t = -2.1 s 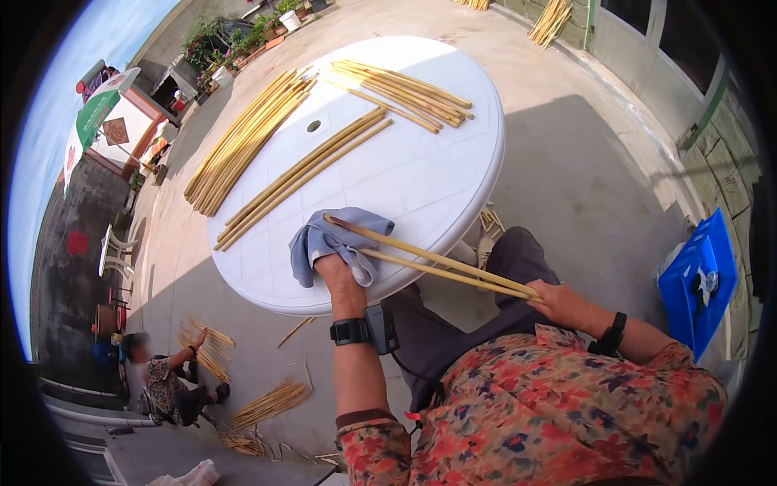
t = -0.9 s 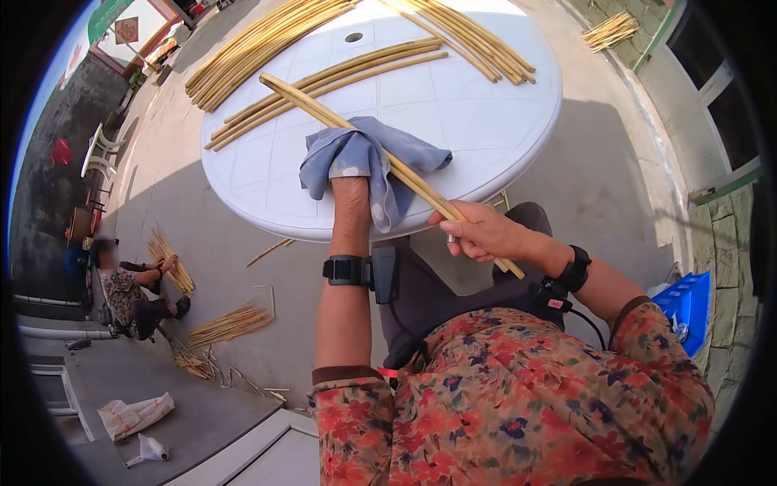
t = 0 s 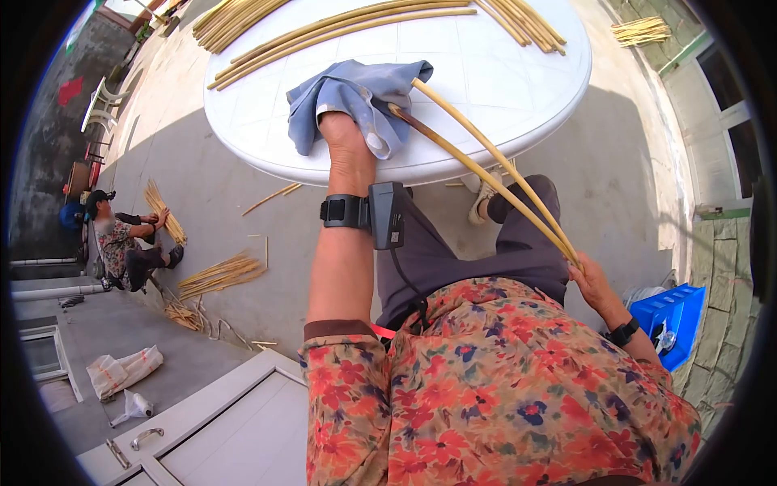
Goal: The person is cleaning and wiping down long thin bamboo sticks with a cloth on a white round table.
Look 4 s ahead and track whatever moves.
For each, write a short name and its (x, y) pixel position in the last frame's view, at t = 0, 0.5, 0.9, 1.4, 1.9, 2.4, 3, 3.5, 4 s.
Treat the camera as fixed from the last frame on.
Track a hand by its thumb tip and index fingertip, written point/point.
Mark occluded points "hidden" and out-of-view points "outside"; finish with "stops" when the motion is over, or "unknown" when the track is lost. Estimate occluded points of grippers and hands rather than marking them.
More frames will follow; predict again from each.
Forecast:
blue-grey cloth: (352, 100) (342, 118) (366, 116) (360, 116) (367, 112) (361, 118) (364, 115) stops
pair of thin bamboo sticks: (492, 164) (543, 71) outside outside outside outside outside stops
left hand: (338, 78)/(354, 66) (344, 80)/(342, 74) (368, 97)/(362, 86) (368, 108)/(358, 93) (372, 101)/(360, 86) (366, 107)/(353, 92) (364, 96)/(355, 87) (365, 98)/(357, 88) (376, 103)/(359, 86)
right hand: (567, 264)/(565, 253) (600, 208)/(593, 197) (584, 51)/(585, 44) (531, 14)/(531, 11) (532, 20)/(533, 11) (538, 17)/(535, 15) (528, 24)/(531, 21) (506, 2)/(497, 4) (447, 21)/(435, 17)

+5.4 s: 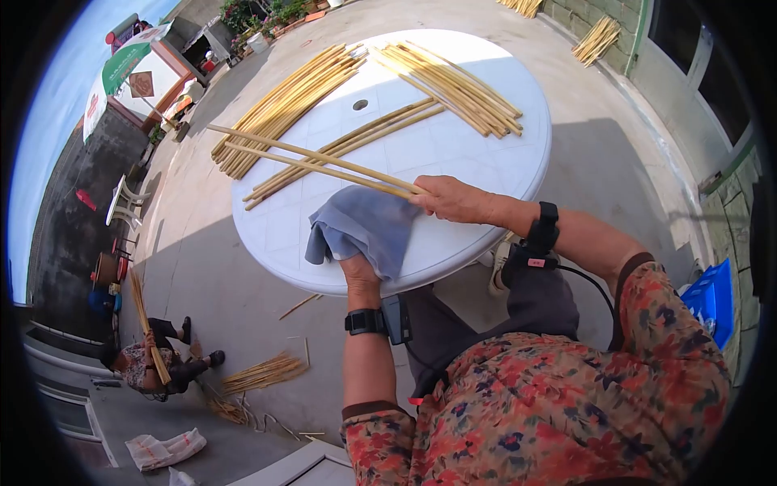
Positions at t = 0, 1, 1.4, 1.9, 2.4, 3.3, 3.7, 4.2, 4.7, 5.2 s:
blue-grey cloth: (363, 226) (364, 223) (349, 220) (338, 221) (353, 220) (368, 221) (367, 226) (360, 227) (353, 224) (357, 219)
pair of thin bamboo sticks: (322, 164) (352, 218) (424, 239) (472, 265) (482, 146) (344, 184) (323, 197) (400, 237) (479, 259) (463, 185)
left hand: (332, 222)/(355, 201) (341, 201)/(358, 199) (338, 194)/(345, 199) (322, 203)/(338, 195) (319, 224)/(336, 205) (363, 207)/(369, 200) (350, 212)/(361, 205) (340, 213)/(351, 206) (333, 208)/(343, 200) (322, 220)/(343, 197)
right hand: (413, 199)/(424, 203) (471, 255)/(464, 239) (554, 289)/(549, 273) (595, 313)/(592, 299) (574, 275)/(565, 277) (418, 239)/(416, 245) (415, 256)/(411, 243) (535, 295)/(526, 279) (595, 319)/(590, 308) (577, 279)/(571, 265)

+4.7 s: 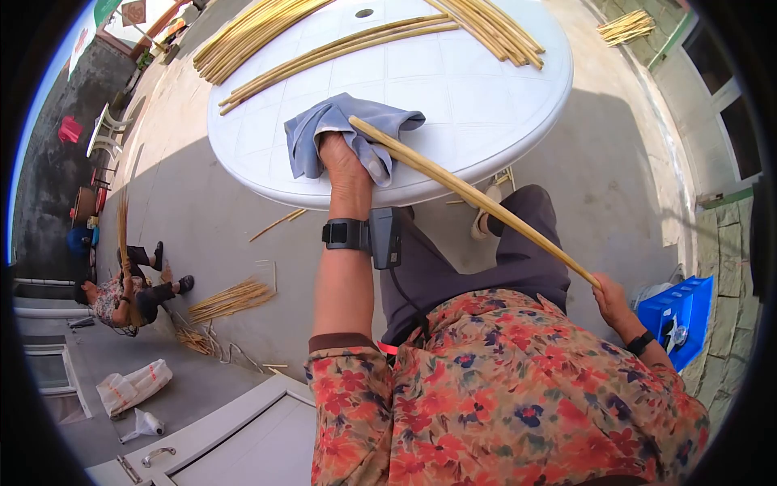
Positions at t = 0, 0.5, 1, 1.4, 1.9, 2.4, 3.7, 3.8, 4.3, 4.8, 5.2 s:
blue-grey cloth: (346, 132) (352, 126) (371, 123) (362, 129) (351, 133) (322, 137) (340, 140) (341, 139) (338, 138) (345, 132) (388, 136)
pair of thin bamboo sticks: (480, 198) (478, 112) (316, 96) (315, 111) (421, 218) (496, 254) (338, 137) (361, 144) (471, 205) (539, 134) (368, 36)
left hand: (325, 111)/(338, 104) (311, 122)/(338, 101) (341, 110)/(364, 102) (350, 120)/(359, 118) (332, 115)/(345, 109) (294, 125)/(315, 108) (330, 119)/(351, 110) (332, 119)/(353, 109) (326, 116)/(345, 106) (313, 137)/(338, 115) (371, 137)/(394, 117)
right hand: (593, 291)/(590, 277) (588, 242)/(583, 225) (418, 155)/(405, 178) (419, 172)/(408, 195) (560, 271)/(552, 274) (610, 299)/(606, 299) (478, 194)/(456, 162) (513, 210)/(494, 182) (601, 278)/(597, 262) (605, 259)/(603, 259) (466, 152)/(454, 156)

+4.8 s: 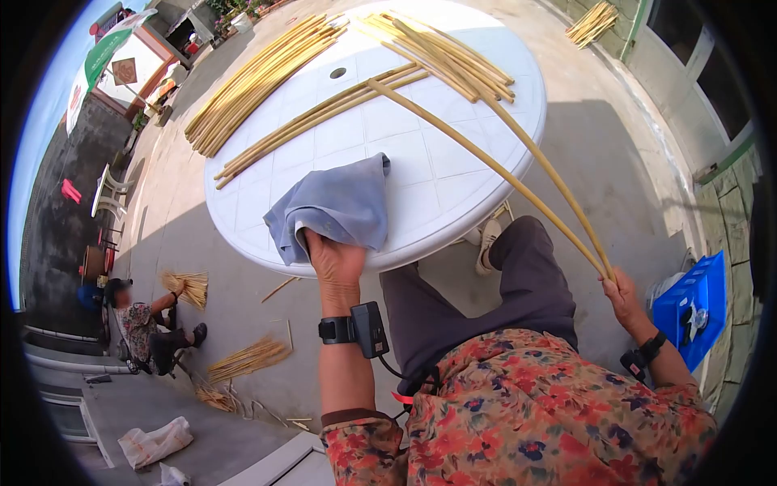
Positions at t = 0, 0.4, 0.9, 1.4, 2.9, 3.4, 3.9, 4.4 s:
blue-grey cloth: (331, 207) (372, 206) (381, 206) (373, 217) (323, 205) (353, 223) (339, 235) (336, 237)
pair of thin bamboo sticks: (522, 168) (336, 112) (368, 79) (355, 118) (513, 145) (340, 165) (314, 190) (319, 207)
left hand: (302, 216)/(323, 189) (354, 213)/(376, 186) (377, 222)/(386, 197) (382, 204)/(362, 182) (347, 183)/(333, 189) (380, 198)/(377, 192) (381, 201)/(373, 207) (376, 205)/(369, 207)
right hand: (604, 279)/(603, 279) (446, 215)/(436, 218) (431, 197)/(426, 191) (438, 232)/(423, 230) (617, 287)/(614, 274) (456, 208)/(448, 186) (427, 253)/(430, 237) (454, 263)/(453, 249)

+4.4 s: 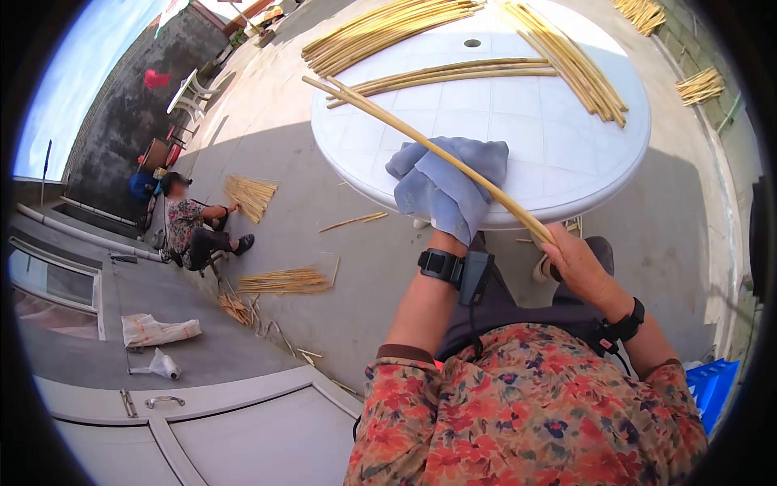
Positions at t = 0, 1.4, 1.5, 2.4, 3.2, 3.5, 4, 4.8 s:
blue-grey cloth: (447, 180) (484, 155) (485, 149) (476, 143) (476, 143) (482, 142) (477, 151) (486, 167)
pair of thin bamboo sticks: (437, 149) (529, 114) (516, 108) (447, 169) (444, 139) (424, 132) (458, 128) (511, 130)
left hand: (488, 167)/(480, 167) (502, 144)/(501, 140) (501, 135)/(500, 129) (451, 166)/(445, 131) (409, 246)/(411, 246) (413, 208)/(427, 208) (453, 158)/(468, 163) (499, 183)/(504, 188)
right hand: (539, 241)/(541, 229) (594, 242)/(585, 242) (581, 222)/(571, 222) (571, 214)/(570, 210) (554, 73)/(556, 34) (527, 116)/(539, 96) (515, 148)/(520, 144) (501, 154)/(503, 143)

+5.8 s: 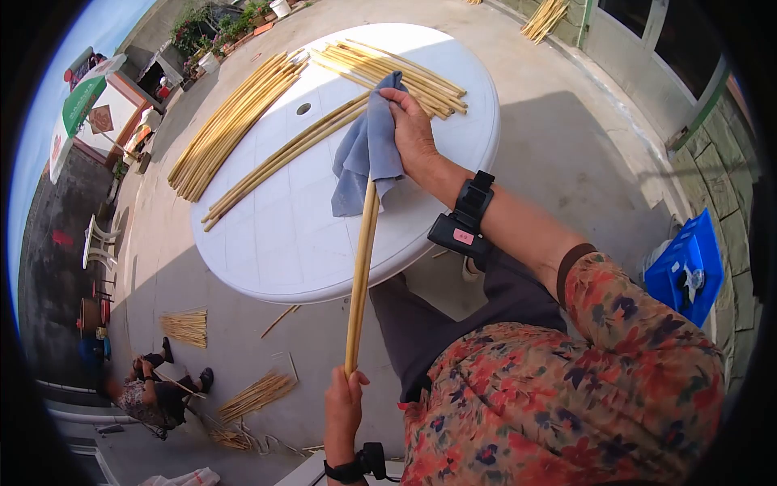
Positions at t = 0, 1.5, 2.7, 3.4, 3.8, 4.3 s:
blue-grey cloth: (368, 152) (390, 207) (368, 192) (369, 183) (364, 187) (360, 196)
pair of thin bamboo sticks: (368, 225) (365, 176) (345, 270) (308, 299) (270, 278) (372, 220)
left hand: (355, 371)/(355, 372) (372, 230)/(382, 231) (349, 374)/(346, 373) (337, 393)/(339, 396) (318, 361)/(330, 357) (364, 225)/(386, 240)
right hand: (389, 99)/(381, 90) (403, 189)/(383, 202) (377, 162)/(367, 168) (381, 149)/(369, 158) (373, 155)/(358, 163) (367, 163)/(357, 171)

